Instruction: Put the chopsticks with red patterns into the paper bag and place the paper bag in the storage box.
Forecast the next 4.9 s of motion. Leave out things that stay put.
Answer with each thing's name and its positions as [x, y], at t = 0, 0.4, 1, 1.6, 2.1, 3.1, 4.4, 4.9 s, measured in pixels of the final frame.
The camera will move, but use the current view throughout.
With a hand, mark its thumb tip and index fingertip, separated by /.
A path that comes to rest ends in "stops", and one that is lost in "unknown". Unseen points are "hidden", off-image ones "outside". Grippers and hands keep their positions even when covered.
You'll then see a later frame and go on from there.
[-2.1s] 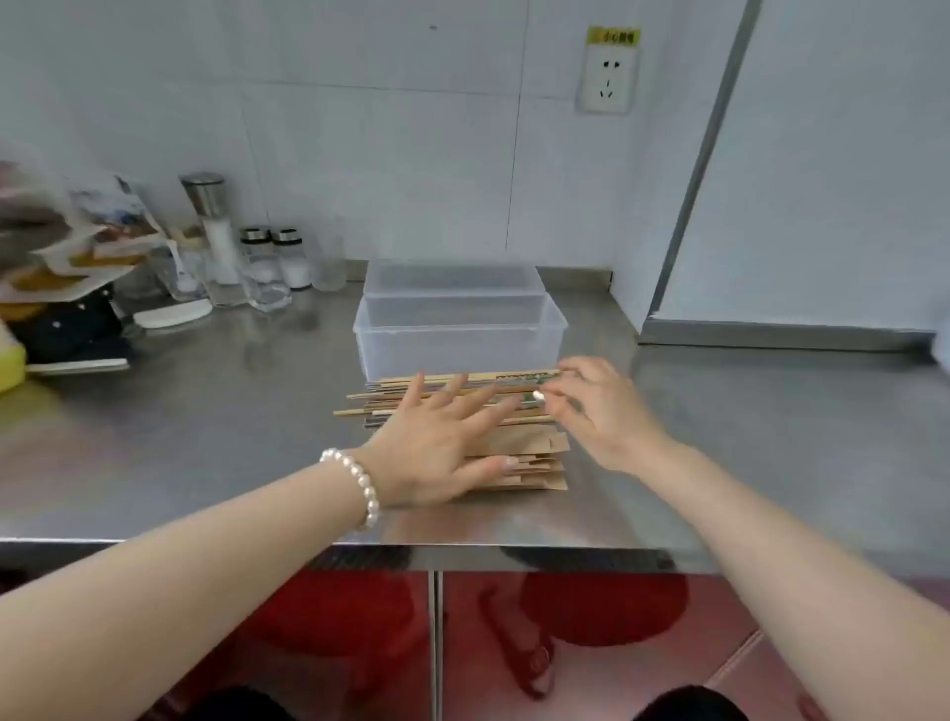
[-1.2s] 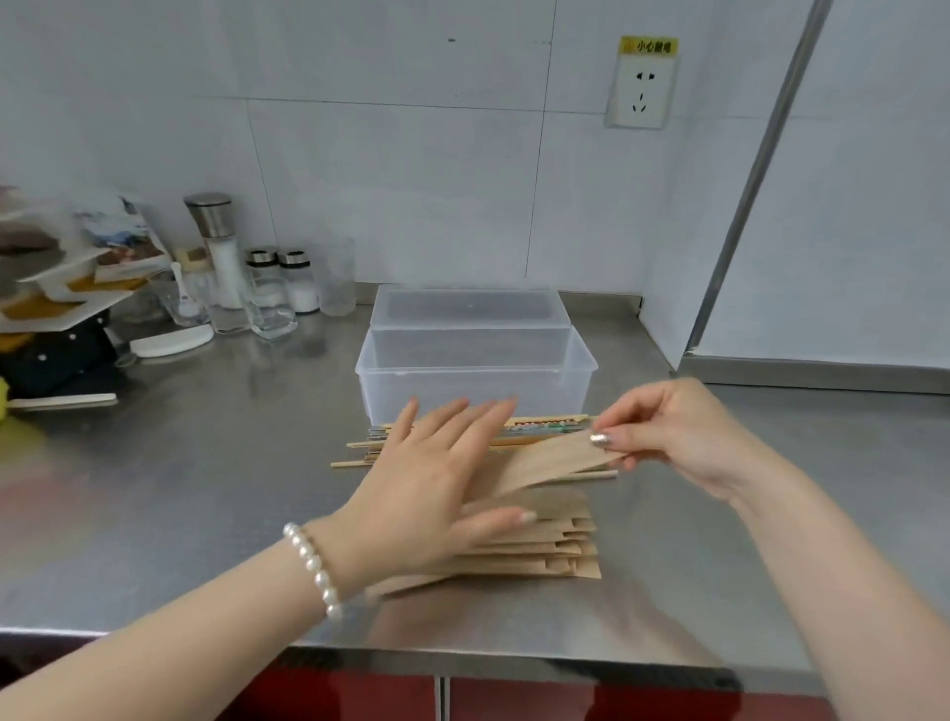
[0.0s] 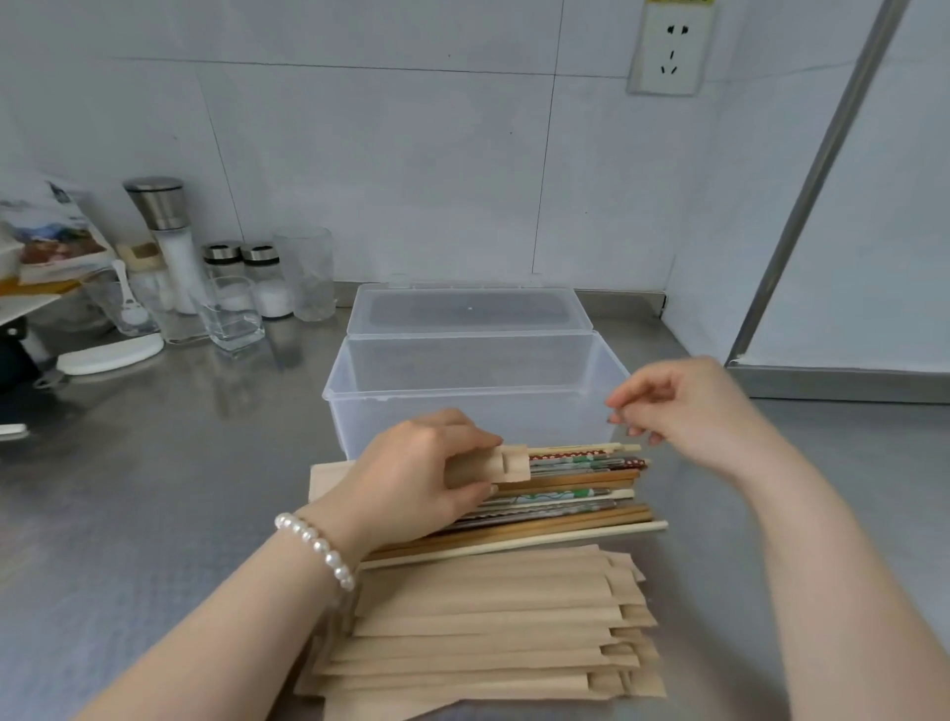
brown paper sleeve: [420, 473] [430, 479] [426, 486] [427, 487] [411, 457] [399, 464] [406, 479] [407, 477]
red-patterned chopstick: [512, 465] [512, 465] [487, 465] [480, 467] [522, 397] [513, 423] [446, 466] [440, 468]
red-patterned chopstick: [527, 468] [527, 468] [527, 468] [527, 468] [527, 468] [527, 468] [516, 483] [507, 469]
left hand: [495, 483]/[503, 439] [497, 502]/[515, 455] [499, 509]/[517, 460] [502, 508]/[519, 458] [486, 460]/[491, 418] [479, 447]/[484, 397] [500, 476]/[502, 419] [501, 476]/[501, 418]
right hand: [622, 413]/[606, 408] [609, 466]/[594, 464] [604, 456]/[597, 453] [592, 469]/[596, 466] [672, 340]/[669, 327] [650, 355]/[648, 350] [652, 492]/[647, 475] [638, 456]/[637, 449]

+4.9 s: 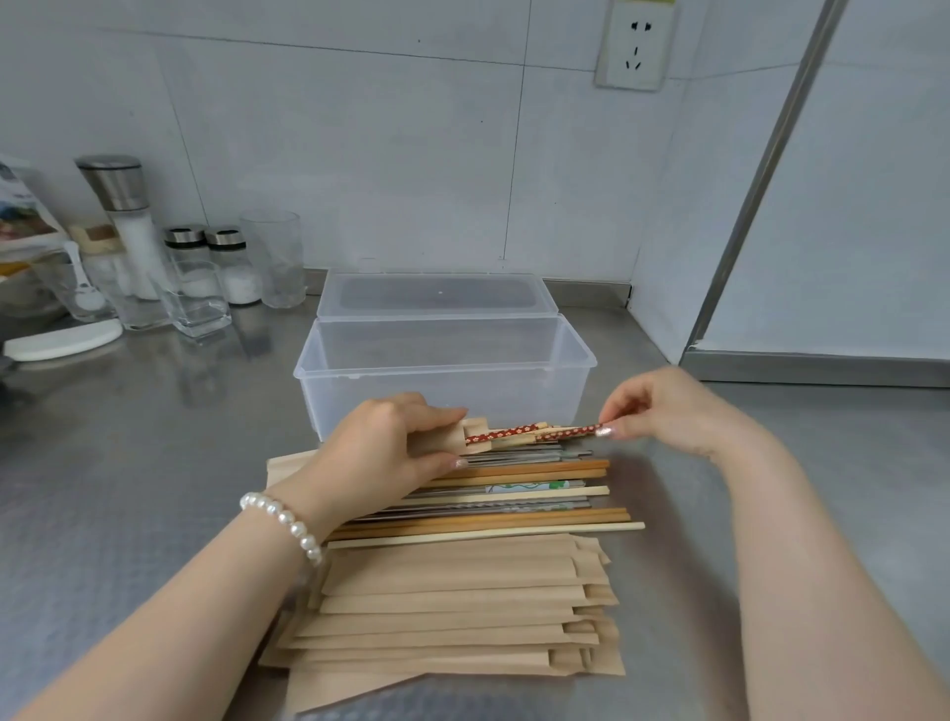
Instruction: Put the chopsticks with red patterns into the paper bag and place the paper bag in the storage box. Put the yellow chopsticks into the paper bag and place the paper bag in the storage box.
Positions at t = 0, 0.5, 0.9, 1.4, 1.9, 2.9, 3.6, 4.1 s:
brown paper sleeve: [378, 455] [370, 448] [368, 450] [367, 442] [368, 445] [467, 320] [417, 390] [417, 390]
red-patterned chopstick: [411, 446] [406, 441] [402, 441] [403, 434] [406, 438] [509, 325] [442, 391] [442, 391]
red-patterned chopstick: [478, 449] [594, 375] [579, 374] [429, 420] [411, 431] [510, 318] [442, 386] [442, 386]
left hand: [471, 453]/[471, 398] [460, 441]/[463, 386] [458, 446]/[459, 388] [452, 436]/[459, 382] [456, 441]/[463, 389] [373, 350]/[341, 305] [403, 357]/[376, 307] [522, 619]/[535, 523]
right hand: [602, 435]/[601, 427] [719, 309]/[722, 302] [694, 307]/[696, 309] [554, 392]/[551, 394] [528, 414]/[529, 411] [616, 296]/[619, 295] [547, 283]/[561, 321] [511, 387]/[519, 409]

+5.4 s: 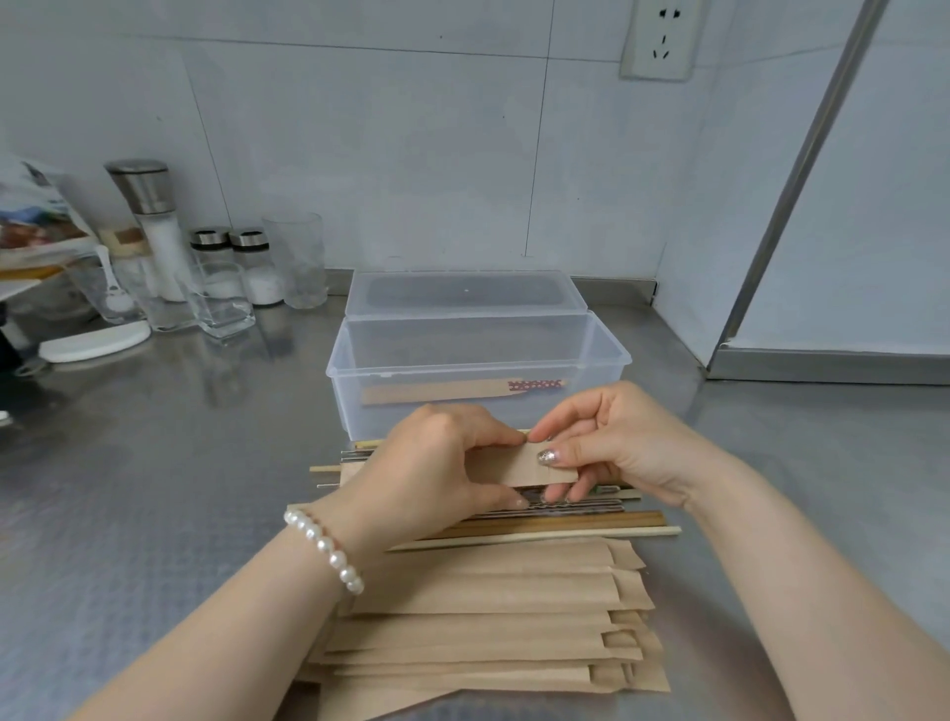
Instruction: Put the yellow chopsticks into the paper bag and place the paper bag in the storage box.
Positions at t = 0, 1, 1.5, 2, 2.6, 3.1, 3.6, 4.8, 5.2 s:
brown paper sleeve: [460, 465] [417, 434] [428, 448] [425, 446] [405, 428] [391, 420] [412, 428] stops
yellow chopstick: [497, 434] [497, 434] [510, 433] [514, 423] [592, 347] [614, 365] [480, 426] [465, 429] [455, 426]
yellow chopstick: [496, 440] [496, 440] [496, 440] [496, 440] [496, 440] [496, 440] [496, 440] [491, 429] [631, 362]
left hand: [526, 504]/[531, 433] [488, 438]/[491, 391] [499, 457]/[504, 412] [496, 454]/[500, 410] [473, 430]/[471, 390] [459, 416]/[453, 383] [480, 436]/[480, 398] stops
right hand: [540, 464]/[528, 447] [626, 407]/[626, 405] [608, 440]/[593, 428] [617, 417]/[623, 408] [725, 337]/[733, 329] [751, 330]/[758, 321] [606, 410]/[602, 401] [622, 411]/[621, 413] [773, 312]/[775, 313]

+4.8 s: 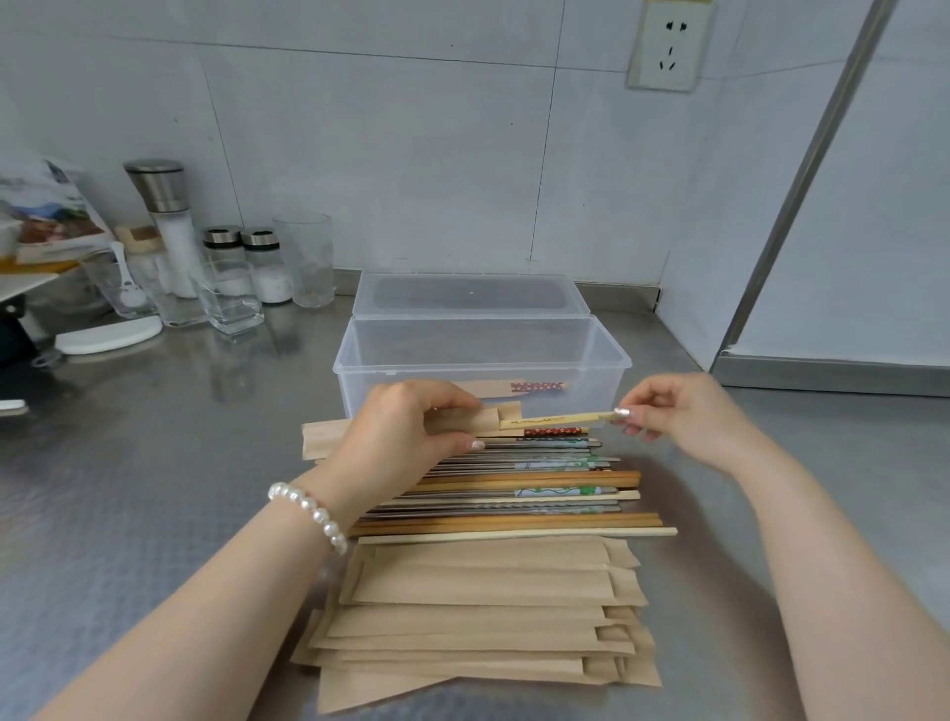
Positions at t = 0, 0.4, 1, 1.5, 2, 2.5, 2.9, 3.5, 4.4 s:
brown paper sleeve: [413, 430] [409, 426] [409, 429] [411, 432] [413, 435] [464, 377] [491, 350] [451, 376] [451, 399]
yellow chopstick: [468, 425] [460, 422] [456, 422] [462, 429] [457, 431] [509, 381] [527, 349] [481, 369] [481, 404]
yellow chopstick: [493, 425] [631, 363] [634, 374] [473, 418] [458, 424] [509, 372] [527, 341] [481, 363] [481, 399]
left hand: [481, 438]/[482, 400] [478, 435]/[478, 399] [475, 436]/[476, 397] [482, 438]/[483, 401] [484, 441]/[489, 403] [466, 374]/[438, 330] [355, 330]/[339, 299] [348, 339]/[374, 325] [554, 541]/[537, 492]
right hand: [622, 414]/[621, 416] [772, 319]/[774, 321] [772, 322]/[772, 324] [586, 393]/[581, 396] [570, 403]/[562, 405] [606, 361]/[595, 359] [635, 316]/[627, 312] [576, 319]/[573, 339] [596, 401]/[599, 399]

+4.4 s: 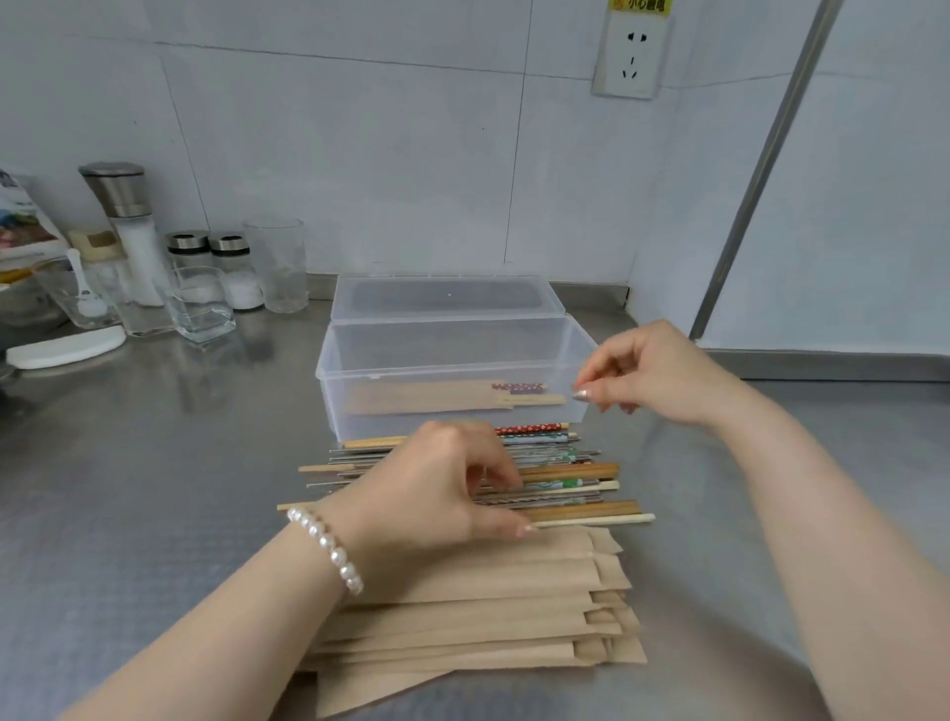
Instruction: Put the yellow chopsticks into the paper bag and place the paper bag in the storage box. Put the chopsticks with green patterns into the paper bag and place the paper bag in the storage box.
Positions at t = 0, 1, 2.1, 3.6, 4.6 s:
brown paper sleeve: [482, 546] [489, 555] [454, 470] [413, 455] [397, 444]
pale yellow-green chopstick: [512, 526] [512, 526] [512, 526] [488, 533] [612, 371]
left hand: [541, 532]/[522, 486] [547, 587]/[541, 529] [535, 497]/[535, 450] [491, 460]/[486, 427] [471, 437]/[466, 407]
right hand: [575, 395]/[577, 394] [593, 553]/[569, 534] [543, 475]/[556, 460] [602, 525]/[597, 520] [744, 298]/[730, 337]

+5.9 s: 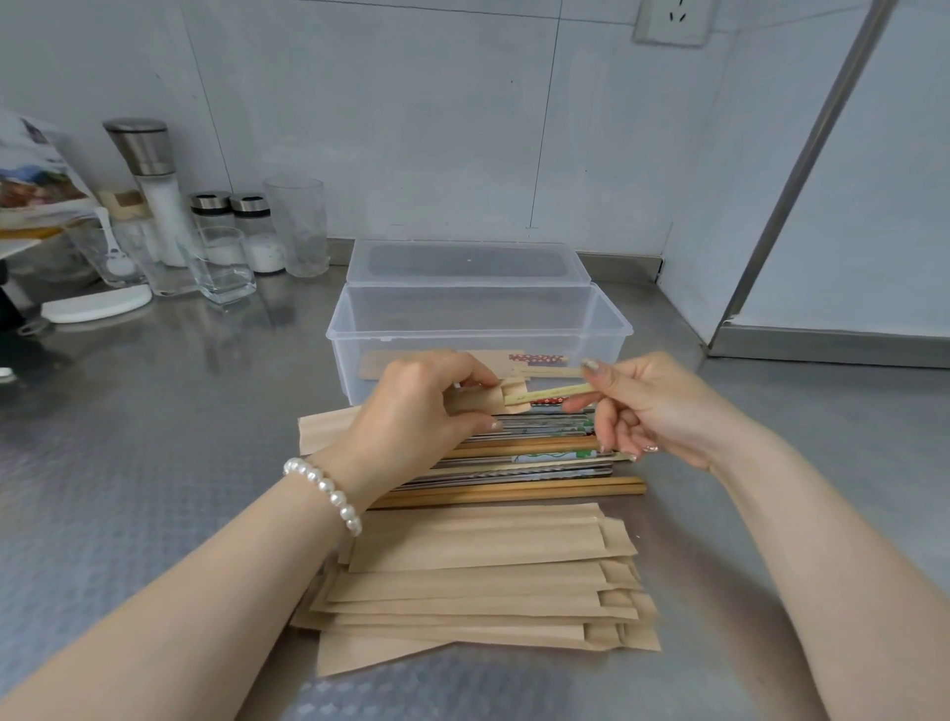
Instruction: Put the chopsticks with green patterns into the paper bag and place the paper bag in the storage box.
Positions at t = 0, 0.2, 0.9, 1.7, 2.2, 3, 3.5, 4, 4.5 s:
brown paper sleeve: [414, 415] [402, 407] [410, 421] [405, 415] [396, 404] [396, 402] [403, 406] [473, 304] [447, 352]
pale yellow-green chopstick: [475, 403] [450, 393] [459, 415] [452, 406] [441, 393] [444, 397] [453, 401] [521, 309] [483, 340]
pale yellow-green chopstick: [493, 467] [493, 467] [489, 470] [504, 428] [610, 336] [482, 382] [457, 391] [517, 299] [478, 331]
left hand: [498, 421]/[498, 380] [486, 407]/[483, 370] [496, 433]/[494, 394] [484, 420]/[487, 385] [478, 407]/[474, 369] [478, 405]/[480, 368] [485, 411]/[491, 374] [410, 286]/[390, 248] [349, 287]/[368, 278]
right hand: [577, 361]/[563, 419] [605, 392]/[616, 408] [615, 459]/[619, 457] [630, 376]/[628, 380] [757, 291]/[762, 287] [612, 353]/[600, 342] [576, 371]/[562, 363] [660, 315]/[654, 307] [594, 303]/[588, 300]

